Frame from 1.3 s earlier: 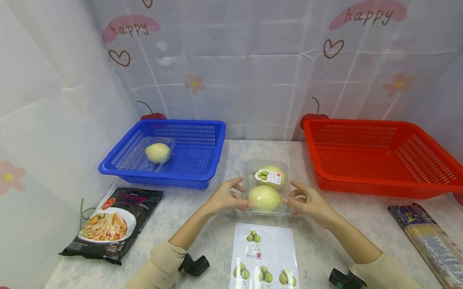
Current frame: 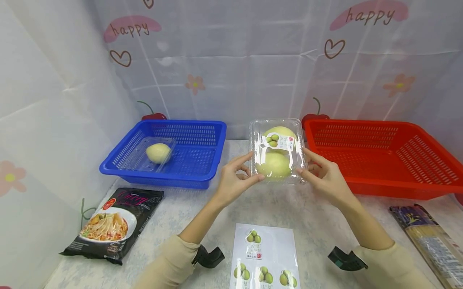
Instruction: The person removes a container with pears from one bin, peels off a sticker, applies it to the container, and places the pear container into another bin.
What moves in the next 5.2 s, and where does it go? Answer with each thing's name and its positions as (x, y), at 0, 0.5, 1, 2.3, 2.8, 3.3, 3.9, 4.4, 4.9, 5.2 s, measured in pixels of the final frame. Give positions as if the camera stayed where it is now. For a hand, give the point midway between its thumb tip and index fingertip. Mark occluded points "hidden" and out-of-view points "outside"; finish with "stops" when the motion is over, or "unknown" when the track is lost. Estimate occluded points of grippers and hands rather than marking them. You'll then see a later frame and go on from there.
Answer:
clear plastic container with two pears: (277, 152) (293, 140) (313, 133) (348, 143) (348, 146) (346, 152) (347, 156) (346, 161) (340, 159) (340, 159)
left hand: (260, 165) (277, 155) (298, 147) (334, 150) (337, 150) (344, 145) (349, 146) (352, 151) (335, 150) (299, 151)
right hand: (301, 159) (318, 147) (339, 139) (377, 139) unknown

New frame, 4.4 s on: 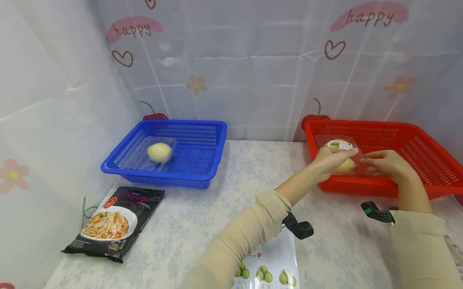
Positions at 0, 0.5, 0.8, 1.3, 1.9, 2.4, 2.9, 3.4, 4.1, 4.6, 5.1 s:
clear plastic container with one pear: (153, 155) (153, 155) (153, 155) (153, 155) (153, 155) (153, 155) (153, 155) (154, 156) (176, 155) (177, 155) (178, 143)
left hand: (352, 152) (335, 151) (300, 151) (246, 146) (182, 140) (142, 142) (136, 144) (147, 147) (169, 149) (172, 147) (172, 136)
right hand: (364, 159) (366, 149) (345, 138) (302, 130) (254, 132) (224, 138) (204, 139) (189, 148) (186, 158) (189, 154) (192, 142)

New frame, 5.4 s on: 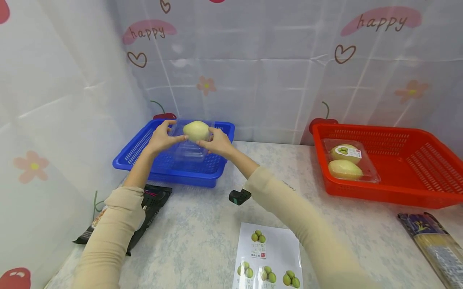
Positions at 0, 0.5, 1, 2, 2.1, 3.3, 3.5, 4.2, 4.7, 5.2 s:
clear plastic container with one pear: (193, 137) (202, 133) (214, 131) (245, 139) (248, 140) (271, 160) (271, 165) (270, 176) stops
left hand: (183, 129) (190, 124) (202, 125) (230, 133) (233, 134) (260, 160) (262, 166) (263, 176) (262, 176) (250, 178)
right hand: (205, 134) (215, 128) (231, 127) (262, 135) (266, 137) (293, 163) (293, 169) (288, 178) (285, 180) (290, 155)

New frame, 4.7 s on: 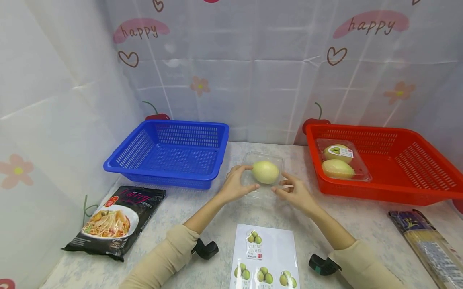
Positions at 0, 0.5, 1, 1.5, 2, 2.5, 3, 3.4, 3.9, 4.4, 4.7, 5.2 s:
left hand: (257, 177) (245, 178) (246, 184) (241, 179) (242, 173) (248, 173) (253, 186) (252, 207) (248, 231) (245, 234) stops
right hand: (280, 180) (285, 155) (276, 151) (277, 154) (287, 167) (291, 177) (294, 179) (291, 195) (264, 226) (255, 236) (254, 238) (257, 235)

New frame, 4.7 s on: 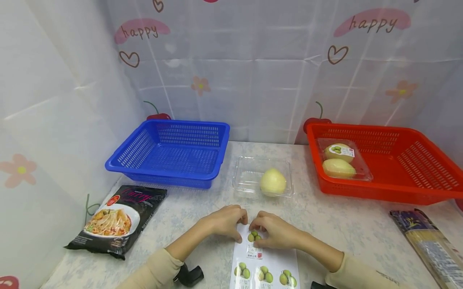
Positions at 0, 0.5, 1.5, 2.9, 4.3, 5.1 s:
pear label sticker: (254, 245) (254, 245) (254, 248) (255, 240) (273, 229) (266, 168)
left hand: (245, 234) (246, 236) (246, 237) (246, 237) (247, 238) (263, 169)
right hand: (254, 237) (257, 234) (262, 240) (268, 247) (279, 219) (271, 164)

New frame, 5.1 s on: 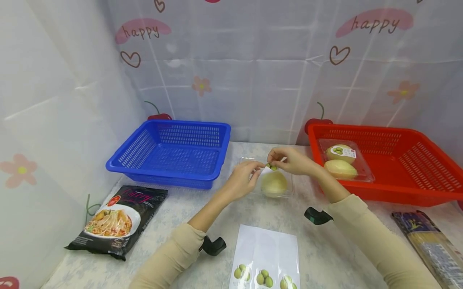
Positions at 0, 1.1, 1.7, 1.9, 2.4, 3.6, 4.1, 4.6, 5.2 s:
pear label sticker: (267, 169) (262, 173) (262, 174) (262, 175) (262, 174) (262, 173) (264, 173) (272, 175) (269, 178)
left hand: (265, 170) (270, 188) (268, 193) (269, 194) (269, 195) (253, 158) (254, 159) (257, 167) (255, 173)
right hand: (272, 165) (265, 167) (264, 164) (265, 163) (267, 159) (292, 188) (294, 189) (297, 171) (284, 172)

